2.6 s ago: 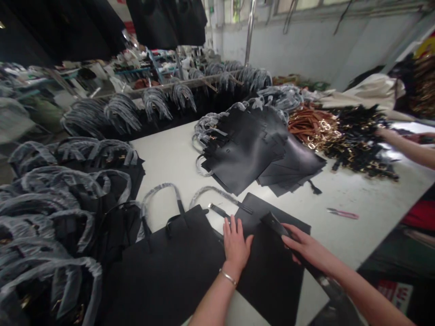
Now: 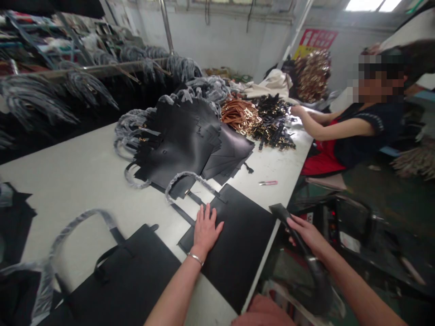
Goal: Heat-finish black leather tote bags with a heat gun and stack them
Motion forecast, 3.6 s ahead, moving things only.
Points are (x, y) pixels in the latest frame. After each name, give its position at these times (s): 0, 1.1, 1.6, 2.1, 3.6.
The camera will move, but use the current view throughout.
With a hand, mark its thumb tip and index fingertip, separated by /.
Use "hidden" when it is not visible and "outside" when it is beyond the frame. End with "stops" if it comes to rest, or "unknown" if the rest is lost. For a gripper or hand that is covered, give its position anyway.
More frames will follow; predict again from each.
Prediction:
black heat gun with flat nozzle: (296, 235) (318, 255) (319, 259) (313, 252) (307, 247)
black leather tote panel with handle: (231, 243) (228, 234) (230, 232) (228, 238) (228, 244)
left hand: (222, 222)/(216, 209) (270, 220)/(273, 221) (277, 218)/(273, 222) (272, 220)/(271, 226) (263, 231)/(257, 214)
right hand: (288, 221)/(287, 215) (318, 248)/(314, 240) (320, 252)/(314, 245) (311, 245)/(308, 237) (301, 238)/(293, 231)

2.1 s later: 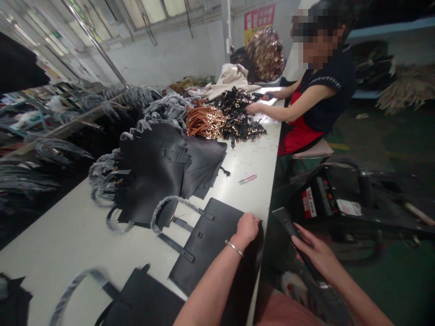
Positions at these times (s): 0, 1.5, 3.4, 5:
black heat gun with flat nozzle: (299, 240) (291, 238) hidden (183, 294)
black leather tote panel with handle: (217, 254) (218, 260) (216, 270) (225, 251)
left hand: (257, 219)/(257, 225) (249, 234)/(240, 218) (217, 276)/(209, 259) (223, 270)/(224, 259)
right hand: (292, 236)/(294, 224) (280, 231)/(277, 224) unknown

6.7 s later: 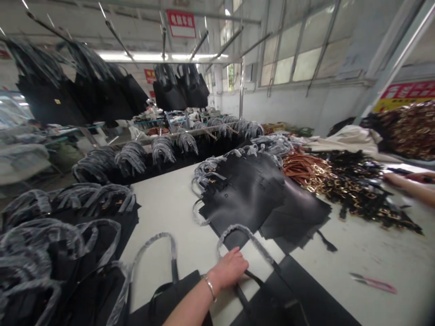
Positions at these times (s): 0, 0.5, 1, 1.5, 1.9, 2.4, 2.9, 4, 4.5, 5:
black leather tote panel with handle: (296, 299) (313, 318) outside outside outside outside outside outside (325, 283) outside
left hand: (244, 272)/(244, 273) outside outside outside outside outside outside (275, 290)/(267, 276) (254, 266)/(267, 276) (236, 312)/(238, 303)

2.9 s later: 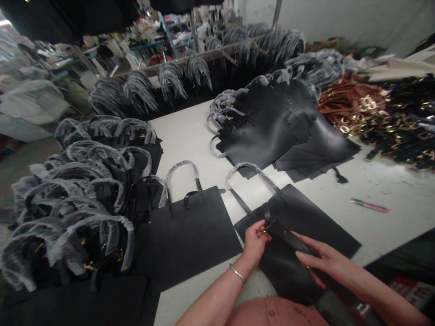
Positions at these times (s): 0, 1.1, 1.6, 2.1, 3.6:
black heat gun with flat nozzle: (299, 247) (326, 246) (337, 243) (350, 240) (280, 215)
black leather tote panel with handle: (298, 240) (291, 238) (339, 185) (279, 236) (273, 232)
left hand: (272, 231)/(269, 222) (279, 200)/(273, 193) (272, 172)/(280, 183) (248, 206)/(250, 202) (271, 232)/(271, 221)
right hand: (294, 246)/(287, 229) (321, 249)/(321, 234) unknown

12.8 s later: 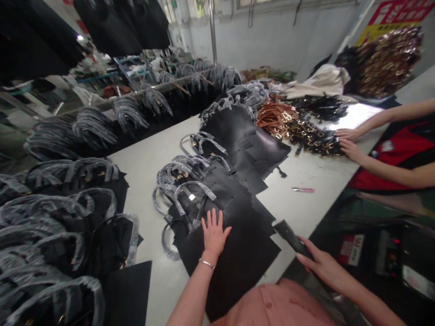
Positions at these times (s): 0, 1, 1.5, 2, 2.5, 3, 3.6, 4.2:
black heat gun with flat nozzle: (300, 249) (279, 225) (300, 237) (296, 238) (279, 231) (282, 231) (271, 219) (261, 217)
left hand: (229, 226)/(221, 212) (250, 230)/(253, 221) (264, 223)/(262, 226) (251, 210)/(254, 211) (251, 226)/(251, 218) (251, 227)/(251, 217) (250, 230)/(251, 221) (251, 230)/(251, 222)
right hand: (298, 251)/(295, 239) (275, 225)/(274, 216) (296, 237)/(296, 227) (292, 240)/(289, 227) (275, 232)/(272, 223) (273, 228)/(269, 223) (264, 216)/(262, 210) (251, 214)/(250, 207)

